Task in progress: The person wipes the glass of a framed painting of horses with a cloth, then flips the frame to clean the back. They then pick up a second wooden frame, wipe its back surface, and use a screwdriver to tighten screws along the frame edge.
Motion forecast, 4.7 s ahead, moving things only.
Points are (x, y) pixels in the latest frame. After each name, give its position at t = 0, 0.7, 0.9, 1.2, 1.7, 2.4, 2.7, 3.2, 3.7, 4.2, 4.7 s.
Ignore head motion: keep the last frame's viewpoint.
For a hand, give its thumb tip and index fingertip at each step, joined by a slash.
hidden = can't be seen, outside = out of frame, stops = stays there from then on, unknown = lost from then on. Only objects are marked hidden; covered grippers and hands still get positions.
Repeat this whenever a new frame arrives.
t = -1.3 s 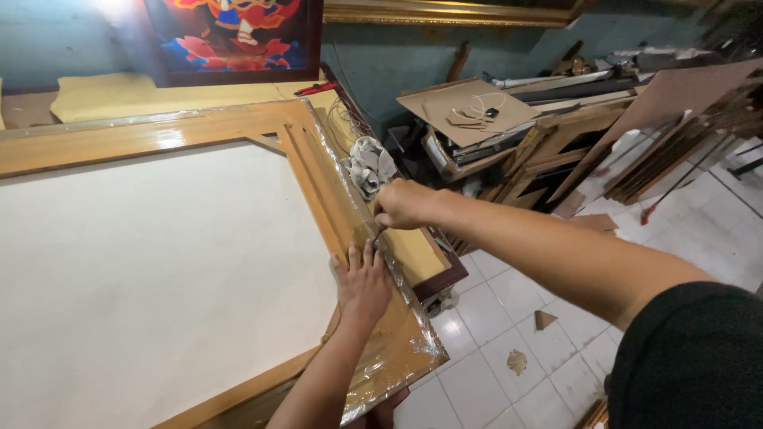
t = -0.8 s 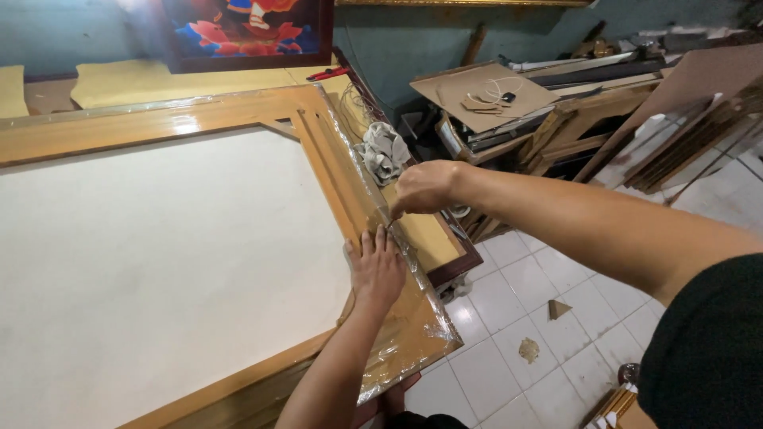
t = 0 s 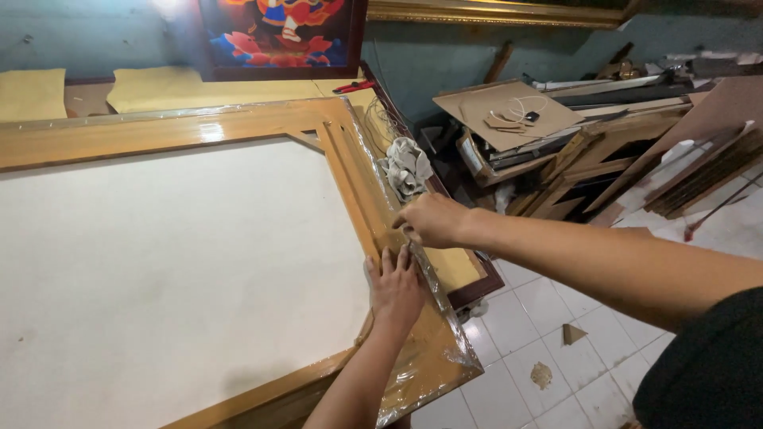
red and black screwdriver: (410, 230) (423, 229) (421, 230) (417, 235) (420, 231) (416, 234) (413, 226) (412, 235) (414, 230) (472, 198) (429, 206)
left hand: (416, 277)/(412, 255) (421, 276)/(412, 256) (422, 279)/(411, 252) (422, 276)/(412, 253) (420, 277)/(410, 253) (419, 278)/(410, 254) (411, 280)/(410, 255) (415, 281)/(411, 256) (416, 280)/(410, 251) (419, 271)/(411, 242) (425, 265)/(412, 239)
right hand: (403, 227)/(396, 232) (420, 230)/(409, 220) (423, 231)/(416, 202) (427, 229)/(419, 233) (434, 232)/(428, 228) (429, 228)/(417, 233) (414, 220)/(421, 223) (422, 231)/(414, 237) (414, 230)/(408, 228) (475, 219)/(471, 217) (436, 210)/(433, 209)

